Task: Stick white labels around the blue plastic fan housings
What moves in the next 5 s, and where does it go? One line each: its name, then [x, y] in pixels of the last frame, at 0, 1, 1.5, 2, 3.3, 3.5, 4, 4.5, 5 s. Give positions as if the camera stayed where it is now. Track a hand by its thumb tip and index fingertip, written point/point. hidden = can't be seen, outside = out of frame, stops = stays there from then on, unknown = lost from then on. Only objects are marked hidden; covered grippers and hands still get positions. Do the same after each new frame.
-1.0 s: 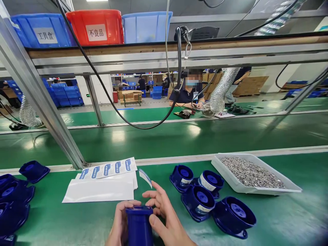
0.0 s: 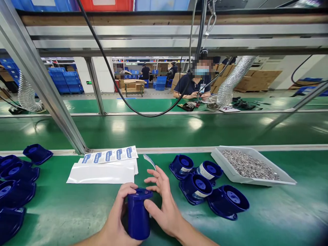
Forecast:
blue plastic fan housing: [138, 215] [130, 196] [127, 194] [128, 196] stops
white and blue printed label: [150, 161] [149, 192] [145, 198] [143, 201] stops
left hand: [145, 229]/[135, 194] [135, 206]/[126, 177] [134, 204]/[127, 176] [136, 206]/[130, 177] stops
right hand: [145, 197]/[155, 168] [158, 192]/[158, 195] [151, 194]/[152, 198] [148, 197]/[150, 202] stops

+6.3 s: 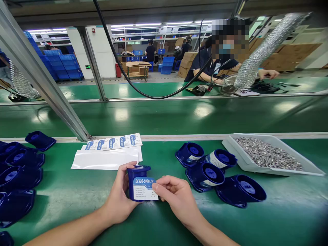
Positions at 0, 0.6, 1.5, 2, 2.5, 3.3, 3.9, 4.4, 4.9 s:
blue plastic fan housing: [138, 183] [142, 187] [142, 187] [142, 174] [143, 183] [143, 189] stops
white and blue printed label: [146, 189] [148, 191] [147, 192] [147, 174] [148, 183] [147, 190] stops
left hand: [147, 199]/[134, 170] [149, 202]/[138, 172] [142, 197]/[141, 173] [144, 193]/[131, 172] [140, 192]/[141, 170] [145, 198]/[145, 182] [145, 199]/[146, 185] stops
right hand: [152, 185]/[153, 190] [154, 179]/[153, 163] [140, 206]/[147, 166] [147, 195]/[159, 154] [147, 201]/[147, 166] [145, 204]/[143, 173] [148, 206]/[143, 174] stops

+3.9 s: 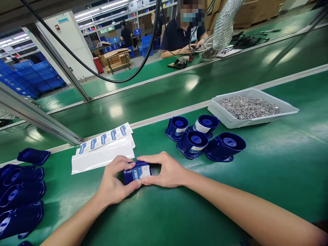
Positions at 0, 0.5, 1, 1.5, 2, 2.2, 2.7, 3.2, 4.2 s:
white and blue printed label: [141, 173] [141, 172] [141, 173] [142, 174] [142, 172] [141, 172] [141, 176] [142, 176] [141, 183]
left hand: [140, 180]/[137, 167] [141, 181]/[136, 168] [141, 180]/[138, 168] [141, 180]/[138, 170] [142, 178]/[138, 166] [142, 177]/[138, 164] [138, 166]/[138, 159] [132, 164]/[133, 157] [129, 170]/[132, 155]
right hand: [142, 185]/[135, 159] [141, 185]/[135, 159] [143, 184]/[136, 159] [144, 184]/[137, 159] [144, 184]/[137, 159] [144, 183]/[137, 159] [140, 167]/[139, 166] [139, 191]/[134, 164] [138, 192]/[129, 165]

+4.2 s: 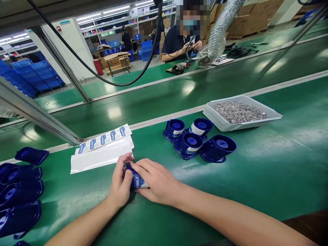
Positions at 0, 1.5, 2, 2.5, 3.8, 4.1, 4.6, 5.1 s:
blue plastic fan housing: [136, 178] hidden hidden [144, 180] [136, 177] stops
white and blue printed label: [139, 181] hidden hidden [145, 187] [136, 182] [133, 183] [132, 183] [134, 181]

